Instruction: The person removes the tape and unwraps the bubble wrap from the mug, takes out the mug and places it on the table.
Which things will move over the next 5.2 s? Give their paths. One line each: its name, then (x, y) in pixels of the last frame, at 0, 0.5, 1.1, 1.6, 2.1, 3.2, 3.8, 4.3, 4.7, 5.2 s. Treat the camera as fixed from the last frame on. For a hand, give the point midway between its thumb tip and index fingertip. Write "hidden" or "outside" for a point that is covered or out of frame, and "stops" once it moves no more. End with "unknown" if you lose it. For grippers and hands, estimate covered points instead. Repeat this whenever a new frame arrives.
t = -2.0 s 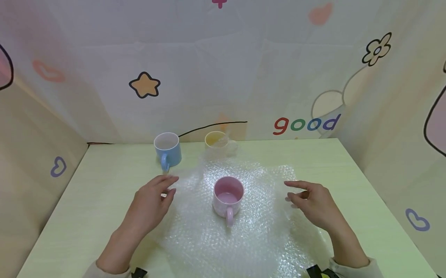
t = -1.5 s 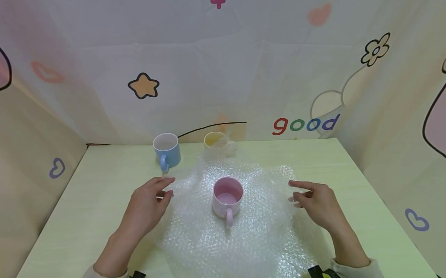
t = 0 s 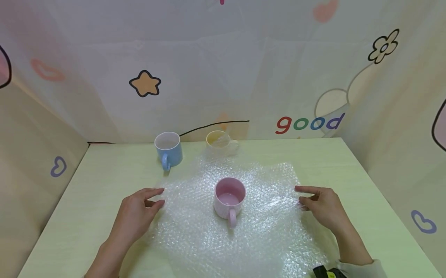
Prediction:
right hand: (294, 190) (293, 192) (292, 193) (292, 193) (289, 187) (265, 203) (265, 204) unknown

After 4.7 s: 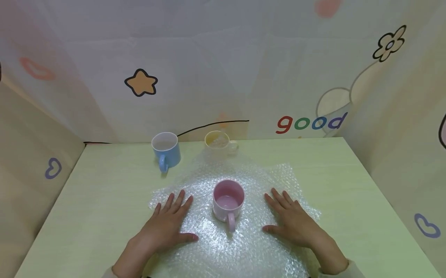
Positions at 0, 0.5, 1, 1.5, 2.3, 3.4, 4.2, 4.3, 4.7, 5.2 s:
pink mug: (228, 202) (228, 202) (228, 202) (228, 202) (228, 202) (228, 202) (226, 205) (225, 206) (222, 210) (221, 212)
clear bubble wrap: (231, 223) (231, 224) (231, 225) (232, 230) (233, 230) (226, 244) stops
right hand: (263, 207) (264, 206) (265, 207) (262, 216) (252, 239) (251, 203) (231, 200) (230, 201) (227, 205) (225, 208)

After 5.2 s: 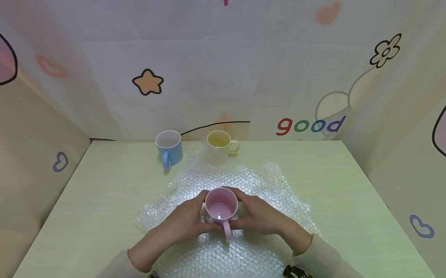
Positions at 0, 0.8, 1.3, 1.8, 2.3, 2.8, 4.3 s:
pink mug: (222, 208) (228, 204) (231, 197) (235, 188) (241, 179) (247, 169) (264, 147)
left hand: (222, 206) (227, 201) (229, 194) (234, 186) (240, 177) (245, 168) (260, 146)
right hand: (225, 204) (231, 200) (234, 194) (238, 184) (243, 175) (251, 167) (266, 147)

